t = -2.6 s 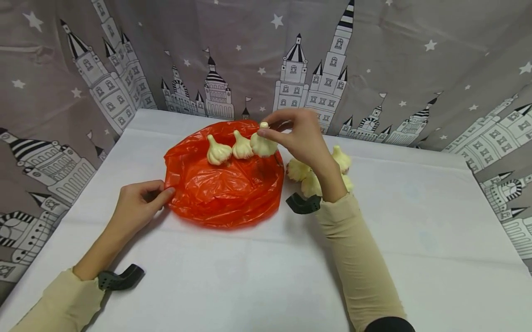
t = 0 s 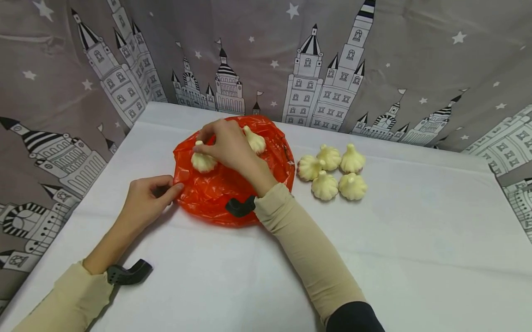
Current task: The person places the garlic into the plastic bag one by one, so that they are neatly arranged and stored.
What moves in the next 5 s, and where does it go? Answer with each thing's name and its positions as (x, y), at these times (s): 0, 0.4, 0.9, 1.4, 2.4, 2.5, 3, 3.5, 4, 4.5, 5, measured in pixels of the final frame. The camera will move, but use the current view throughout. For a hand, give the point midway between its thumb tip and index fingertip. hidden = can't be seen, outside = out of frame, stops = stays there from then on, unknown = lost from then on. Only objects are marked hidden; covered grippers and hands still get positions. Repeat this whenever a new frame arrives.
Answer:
right hand: (187, 145) (187, 141) (189, 139) (203, 147) (239, 148) (243, 147) (267, 148) (286, 149) (309, 151) (325, 151) (339, 157)

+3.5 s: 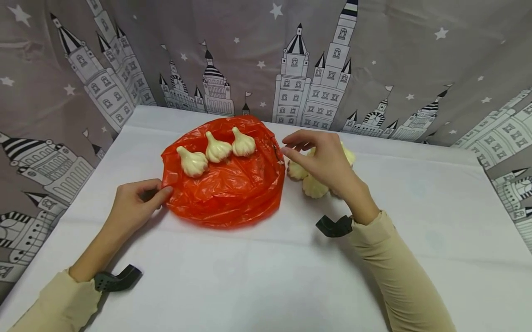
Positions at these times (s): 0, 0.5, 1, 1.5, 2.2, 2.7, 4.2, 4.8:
white garlic bulb: (343, 184) (343, 184) (343, 184) (343, 184) (343, 184) (343, 184) (346, 177) (342, 172)
right hand: (273, 148) (297, 151) (312, 150) (327, 155) (337, 161) (339, 169) (334, 164) (333, 158)

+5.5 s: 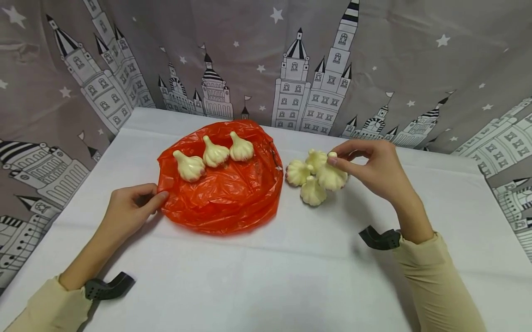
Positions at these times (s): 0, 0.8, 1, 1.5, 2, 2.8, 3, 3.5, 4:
white garlic bulb: (331, 174) (300, 163) (290, 160) (266, 159) (242, 160) (196, 170) (194, 177) (191, 190) (192, 192)
right hand: (321, 159) (288, 147) (277, 145) (251, 143) (223, 144) (175, 153) (171, 161) (167, 177) (168, 178)

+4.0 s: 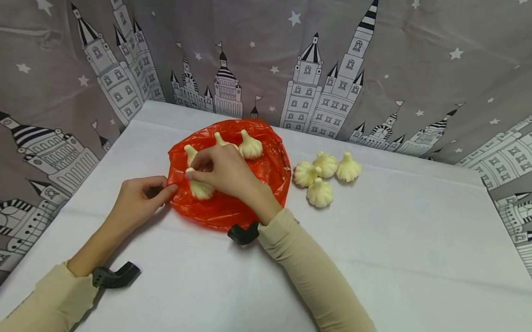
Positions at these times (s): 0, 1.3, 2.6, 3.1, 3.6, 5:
right hand: (180, 172) (209, 170) (285, 173) (310, 166) (330, 162) (310, 183)

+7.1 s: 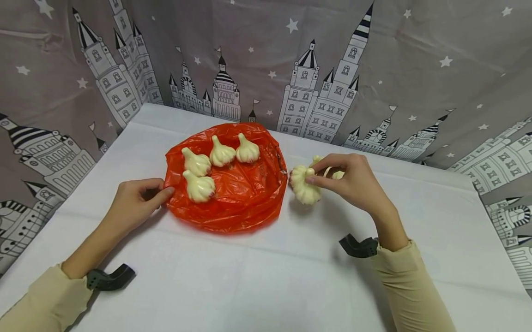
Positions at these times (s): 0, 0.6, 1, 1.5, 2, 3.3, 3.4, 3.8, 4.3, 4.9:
white garlic bulb: (308, 189) (295, 183) (281, 176) (262, 168) (249, 162) (225, 168) (225, 170) (225, 176) stops
right hand: (299, 178) (285, 172) (272, 164) (251, 156) (239, 151) (210, 158) (209, 159) (206, 166) (205, 166) (212, 159)

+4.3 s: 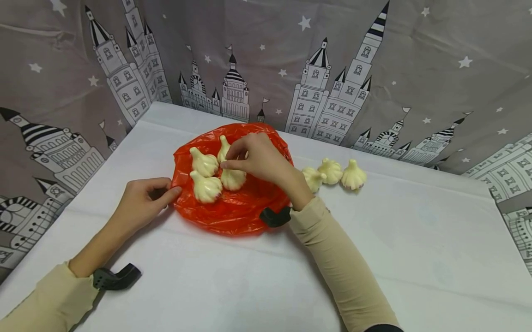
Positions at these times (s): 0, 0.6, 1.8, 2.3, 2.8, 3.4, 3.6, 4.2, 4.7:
right hand: (214, 166) (222, 159) (257, 161) (283, 159) (303, 158) (339, 153) (348, 154) (346, 159) (342, 164)

